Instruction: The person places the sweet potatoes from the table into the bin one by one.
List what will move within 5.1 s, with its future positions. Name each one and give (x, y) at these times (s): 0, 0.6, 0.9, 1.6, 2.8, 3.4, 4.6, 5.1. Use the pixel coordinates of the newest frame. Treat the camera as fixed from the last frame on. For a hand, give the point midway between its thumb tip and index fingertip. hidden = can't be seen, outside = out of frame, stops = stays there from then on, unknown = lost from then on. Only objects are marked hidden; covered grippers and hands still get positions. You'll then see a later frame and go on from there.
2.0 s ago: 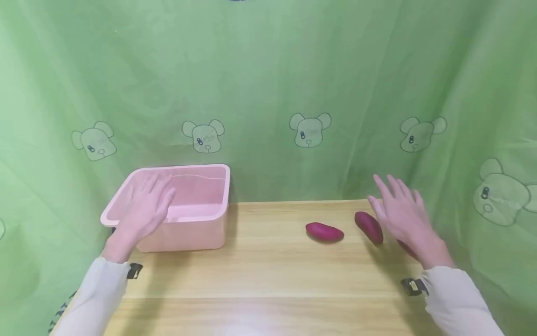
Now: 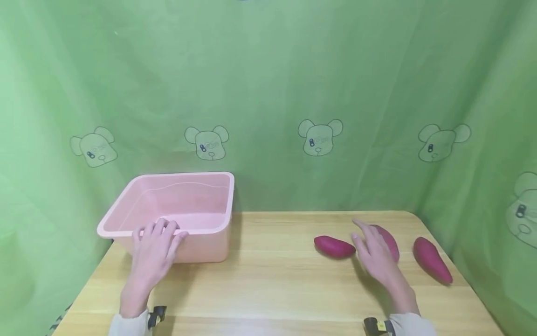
purple sweet potato: (335, 247) (335, 247) (333, 247) (333, 246) (334, 241) (336, 236) (337, 229) (336, 228)
right hand: (365, 224) (345, 234) (342, 239) (341, 241) (343, 235) (346, 229) (346, 222) (345, 219)

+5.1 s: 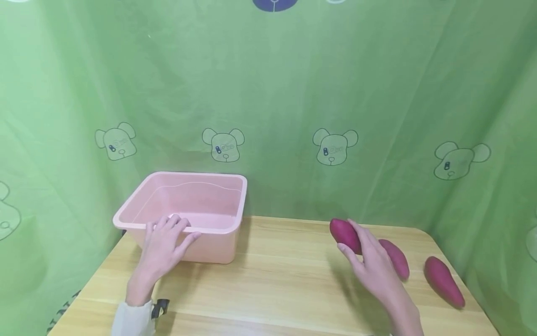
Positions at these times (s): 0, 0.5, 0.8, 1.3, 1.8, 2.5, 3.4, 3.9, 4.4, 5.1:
purple sweet potato: (347, 237) (345, 236) (341, 236) (329, 233) (325, 228) (311, 222) (288, 211) (272, 208) (261, 204) (247, 205)
right hand: (356, 230) (355, 229) (350, 230) (338, 226) (334, 222) (320, 215) (297, 208) (281, 204) (271, 201) (258, 201)

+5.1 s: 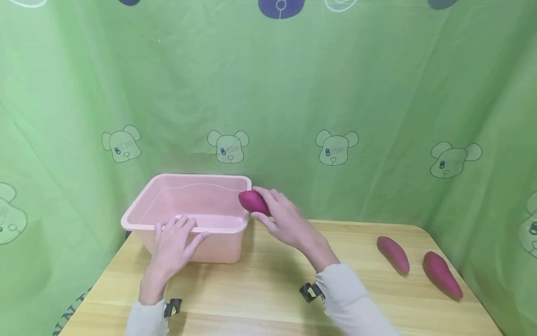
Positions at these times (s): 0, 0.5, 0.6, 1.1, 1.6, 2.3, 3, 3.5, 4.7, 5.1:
purple sweet potato: (255, 203) (246, 203) (244, 203) (235, 203) (230, 202) (217, 206) (214, 210) hidden (210, 225) (210, 225)
right hand: (265, 200) (258, 198) (256, 198) (245, 199) (241, 196) (229, 202) (226, 208) (231, 211) (265, 213) (278, 219)

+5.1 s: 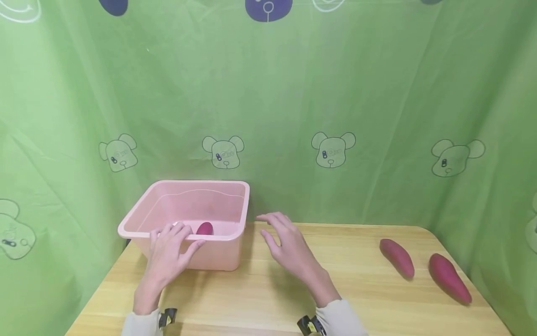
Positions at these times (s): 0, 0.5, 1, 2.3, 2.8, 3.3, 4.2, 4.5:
right hand: (273, 224) (292, 225) (313, 223) (353, 216) (363, 217) (368, 219) (383, 221) (386, 222)

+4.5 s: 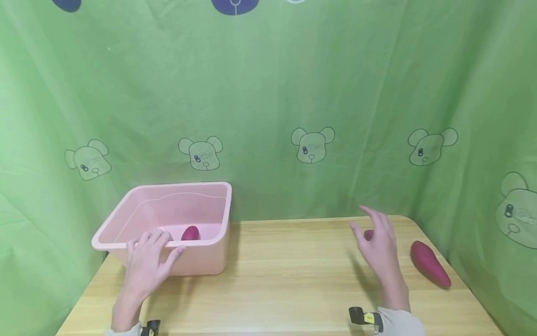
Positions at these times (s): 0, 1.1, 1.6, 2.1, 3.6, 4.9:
right hand: (367, 214) (386, 221) (390, 227) (391, 232) (390, 238) (392, 238)

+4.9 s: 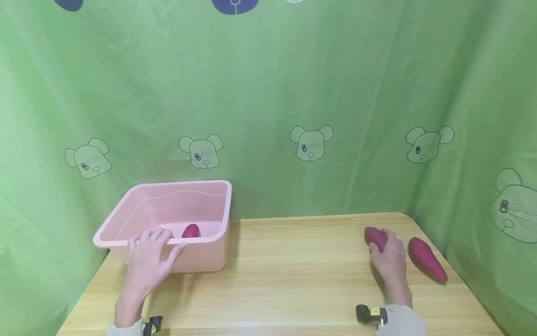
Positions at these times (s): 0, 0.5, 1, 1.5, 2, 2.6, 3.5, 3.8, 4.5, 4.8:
purple sweet potato: (378, 242) (377, 240) (377, 240) (380, 237) (382, 235) (385, 233) (386, 230) (380, 228) (373, 224) (370, 222)
right hand: (390, 235) (387, 234) (387, 234) (390, 231) (390, 228) (393, 227) (394, 220) (387, 218) (380, 214) (375, 212)

